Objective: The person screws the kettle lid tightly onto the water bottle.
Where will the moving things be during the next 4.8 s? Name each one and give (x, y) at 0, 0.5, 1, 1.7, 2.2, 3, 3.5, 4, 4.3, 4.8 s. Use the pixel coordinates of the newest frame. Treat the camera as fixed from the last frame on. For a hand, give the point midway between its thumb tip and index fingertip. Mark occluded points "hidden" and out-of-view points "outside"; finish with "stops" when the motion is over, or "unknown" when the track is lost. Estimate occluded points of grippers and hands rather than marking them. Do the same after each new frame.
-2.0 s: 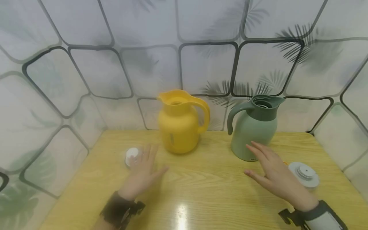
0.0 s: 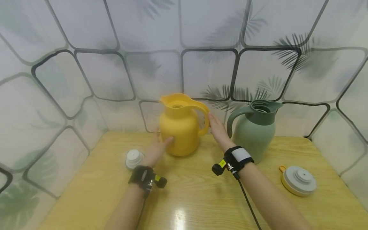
yellow thermos kettle: (181, 127) (181, 128) (181, 128) (182, 130) (183, 131) (189, 137) (192, 145) (197, 151) (199, 152) (202, 154)
left hand: (165, 131) (166, 131) (166, 131) (166, 132) (167, 131) (171, 137) (175, 143) (179, 147) (182, 147) (185, 146)
right hand: (208, 113) (205, 120) (204, 124) (203, 128) (203, 130) (209, 144) (209, 158) (209, 168) (209, 171) (209, 173)

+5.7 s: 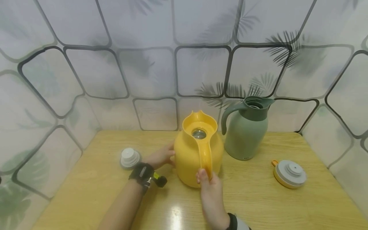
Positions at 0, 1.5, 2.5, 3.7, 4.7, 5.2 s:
yellow and grey kettle lid: (290, 174) (290, 174) (290, 174) (290, 174) (290, 174) (281, 172)
left hand: (183, 145) (172, 142) (197, 163) (204, 176) stops
right hand: (199, 172) (211, 168) (278, 145) (293, 161) (290, 160) (284, 164)

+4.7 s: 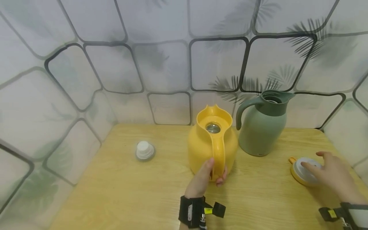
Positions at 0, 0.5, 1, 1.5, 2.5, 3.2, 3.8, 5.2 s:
yellow and grey kettle lid: (305, 172) (302, 169) (300, 168) (298, 156) (287, 128) (268, 105) (244, 94) (230, 98)
right hand: (310, 157) (303, 161) (301, 161) (297, 147) (285, 121) (265, 98) (245, 90) (238, 91)

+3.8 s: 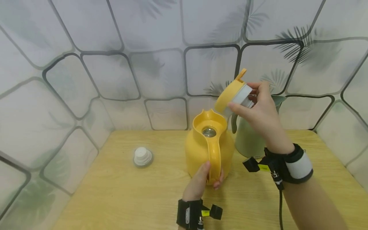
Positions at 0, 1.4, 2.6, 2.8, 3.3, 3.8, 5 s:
yellow and grey kettle lid: (235, 98) (224, 102) (217, 109) (217, 110) (213, 116) (211, 118) (209, 120)
right hand: (238, 94) (232, 96) (224, 107) (224, 110) (220, 118) (218, 120) (216, 121)

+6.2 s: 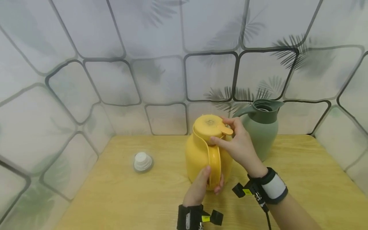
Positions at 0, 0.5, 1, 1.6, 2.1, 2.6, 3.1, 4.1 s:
right hand: (217, 130) (219, 126) (214, 121) (208, 118) (202, 122) (205, 127) stops

